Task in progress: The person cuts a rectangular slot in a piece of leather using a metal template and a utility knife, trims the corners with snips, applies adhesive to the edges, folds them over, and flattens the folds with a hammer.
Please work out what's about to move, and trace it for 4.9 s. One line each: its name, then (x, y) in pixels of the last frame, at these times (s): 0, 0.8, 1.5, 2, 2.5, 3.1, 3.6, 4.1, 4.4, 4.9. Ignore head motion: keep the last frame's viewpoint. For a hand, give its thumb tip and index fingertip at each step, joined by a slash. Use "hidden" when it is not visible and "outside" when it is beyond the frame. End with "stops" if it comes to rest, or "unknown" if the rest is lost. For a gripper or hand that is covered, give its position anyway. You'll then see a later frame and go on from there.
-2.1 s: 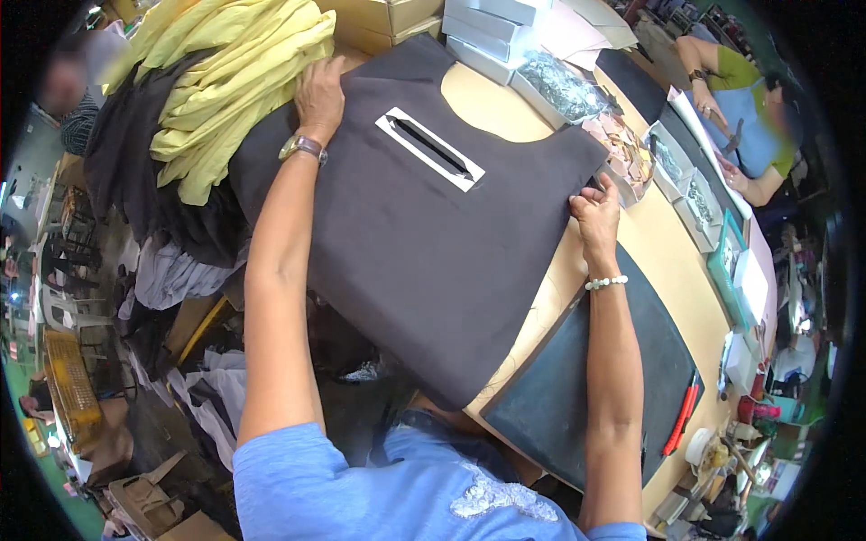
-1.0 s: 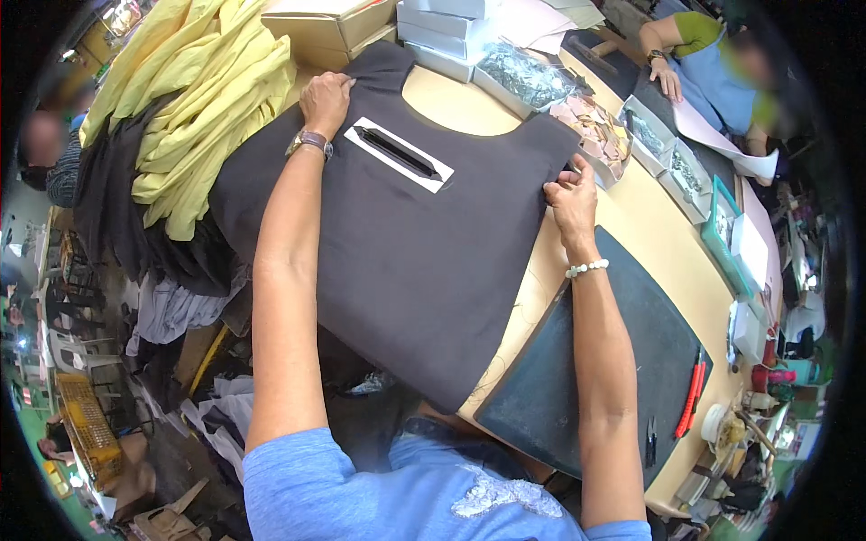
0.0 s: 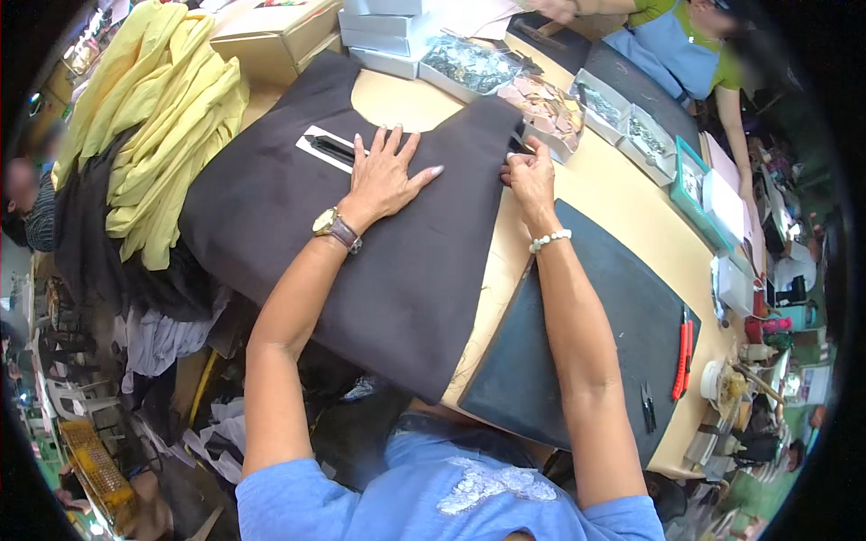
dark brown fabric panel with white slot frame: (363, 230) (360, 208) (338, 205) (335, 207) (326, 210) stops
hammer with wooden handle: (520, 142) (530, 183) (476, 210) (492, 167) stops
dark brown fabric panel with white slot frame: hidden hidden hidden hidden hidden hidden (605, 537) (605, 537) (580, 522) (631, 536)
left hand: (435, 169)/(412, 130) (439, 167)/(422, 131) (432, 164)/(419, 132) (430, 165)/(419, 133) (429, 164)/(418, 132) (422, 161)/(415, 127) (387, 137)/(383, 111) (377, 129)/(377, 103) (373, 127)/(371, 99) (415, 131)/(407, 92)
right hand: (511, 159)/(527, 140) (529, 140)/(568, 114) (468, 171)/(489, 137) (492, 131)/(503, 127) (480, 189)/(462, 176) (481, 271)/(458, 221) (622, 487)/(634, 490) (609, 489)/(616, 503) (585, 539)/outside outside/(642, 536)

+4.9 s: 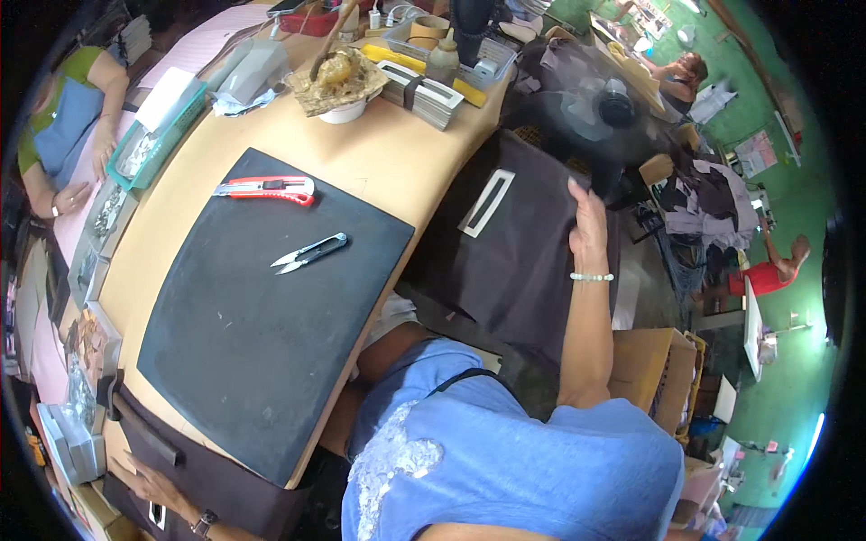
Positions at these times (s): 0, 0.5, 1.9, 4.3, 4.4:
dark brown fabric panel with white slot frame: (521, 243) (224, 418) (285, 445) (160, 409) (185, 409)
left hand: (131, 462)/(112, 460) (192, 474)/(184, 433) (299, 401)/(285, 400) unknown
right hand: (564, 178)/(558, 176) outside/(281, 524) (268, 380)/(275, 370) (274, 337)/(261, 295) (271, 308)/(256, 293)

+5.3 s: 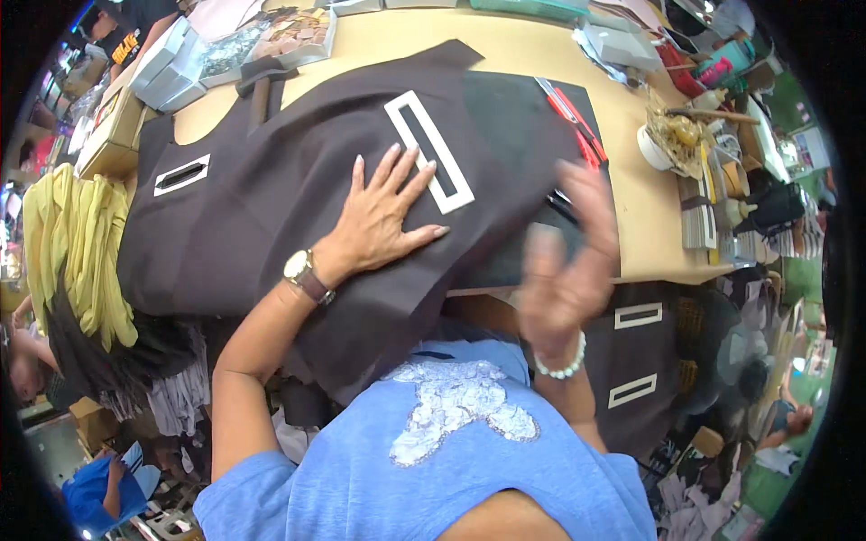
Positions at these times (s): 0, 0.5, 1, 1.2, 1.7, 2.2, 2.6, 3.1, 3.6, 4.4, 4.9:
dark brown fabric panel with white slot frame: (386, 189) (408, 208) (397, 202) (390, 204) (390, 204) (390, 204) (390, 204) (388, 219) (372, 214) stops
black thread snips: (560, 202) (560, 202) (560, 202) (578, 211) (617, 234) (546, 213) (555, 211) stops
red utility knife: (574, 122) (574, 122) (574, 122) (574, 122) (574, 122) (574, 122) (566, 115) (491, 131) (423, 171) (384, 147) (381, 154)
left hand: (437, 232)/(430, 168) (428, 246)/(413, 180) (516, 303)/(530, 245) (523, 305)/(535, 243) (534, 307)/(544, 243) (532, 315)/(528, 245) (420, 185)/(382, 127) (445, 194)/(392, 125) (446, 198)/(384, 121) stops
right hand: (542, 231)/(561, 187) (540, 269)/(556, 268) (593, 242)/(610, 206) (596, 244)/(630, 210) (619, 235)/(643, 205) (556, 237)/(585, 203) (575, 127)/(596, 118) (510, 154)/(517, 110) (464, 193)/(447, 143) (450, 151)/(433, 131) (443, 143)/(434, 132)

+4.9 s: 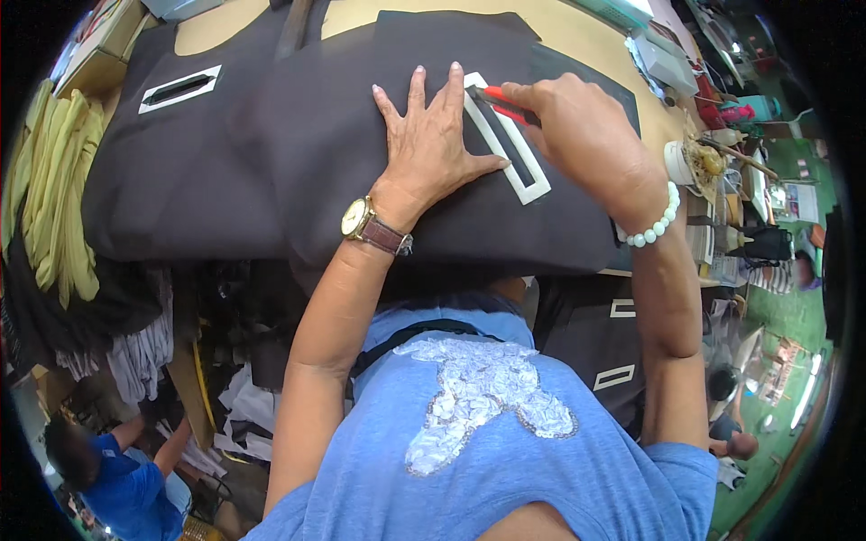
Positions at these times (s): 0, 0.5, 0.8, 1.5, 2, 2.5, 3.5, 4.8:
dark brown fabric panel with white slot frame: (419, 169) (419, 169) (419, 169) (419, 169) (419, 169) (435, 180) (463, 182) (464, 204)
black thread snips: (611, 204) (611, 204) (611, 204) (611, 204) (611, 204) (615, 156) (510, 203) (515, 198)
red utility knife: (511, 105) (526, 138) (561, 185) (629, 135) (630, 119) stops
right hand: (533, 111)/(521, 97) (560, 170)/(533, 128) (585, 227)/(559, 172) (626, 149)/(626, 143) (623, 166)/(636, 152) (620, 132)/(612, 122) (514, 183)/(496, 162) (517, 176)/(521, 178)

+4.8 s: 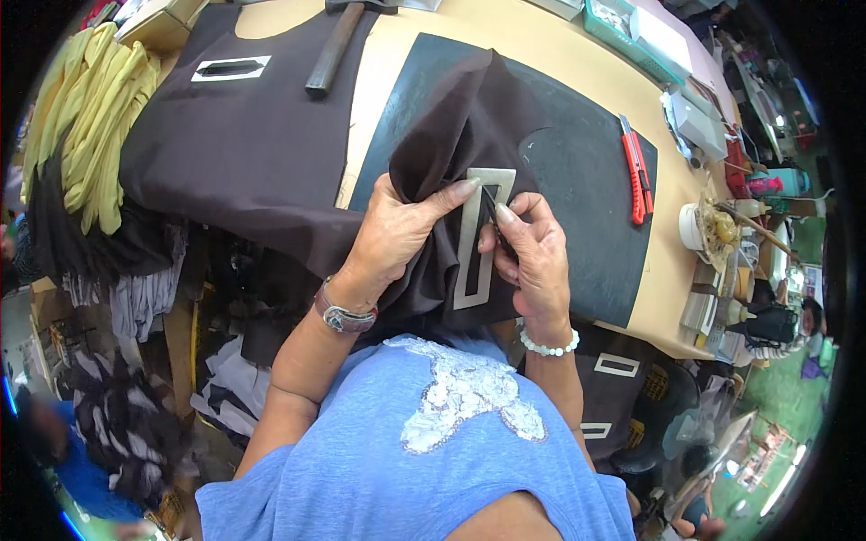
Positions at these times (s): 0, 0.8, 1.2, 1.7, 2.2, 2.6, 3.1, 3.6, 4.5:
dark brown fabric panel with white slot frame: (447, 223) (473, 216) (477, 211) (483, 217) (481, 216) (481, 220) (467, 186) (362, 213) (283, 178)
black thread snips: (501, 227) (508, 242) (518, 238) (525, 228) (537, 247) (538, 222) (531, 229) (524, 236) (537, 242)
left hand: (473, 189)/(463, 157) (488, 179)/(492, 198) (501, 197)/(502, 183) (503, 195)/(507, 182) (501, 186)/(506, 178) (509, 200)/(514, 182) (479, 163)/(484, 139) (404, 170)/(414, 46) (396, 113)/(386, 110)
right hand: (504, 207)/(511, 210) (526, 221)/(513, 226) (534, 215)/(534, 220) (532, 217)/(536, 221) (537, 230)/(530, 197) (545, 203)/(538, 189) (547, 175)/(537, 159) (517, 237)/(506, 206) (543, 224)/(532, 196)

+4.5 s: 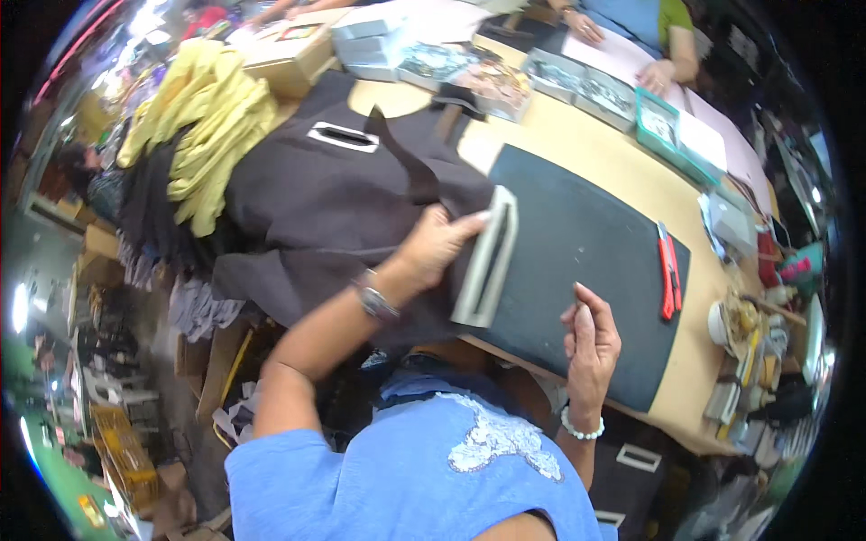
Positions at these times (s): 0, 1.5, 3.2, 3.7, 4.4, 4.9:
dark brown fabric panel with white slot frame: (386, 243) (464, 261) (480, 262) (467, 251) (470, 257) (461, 257)
black thread snips: (574, 325) (531, 308) (543, 299) (617, 300) (609, 313) (609, 313)
left hand: (480, 212)/(472, 207) (514, 274)/(512, 258) (522, 267)/(522, 257) (520, 262)/(520, 252) (535, 277)/(536, 263) (507, 235)/(508, 224)
right hand: (581, 312)/(576, 290) (541, 293)/(547, 294) (551, 299)/(557, 295) (616, 299)/(626, 283) (553, 267)/(558, 266) (539, 290)/(552, 265)

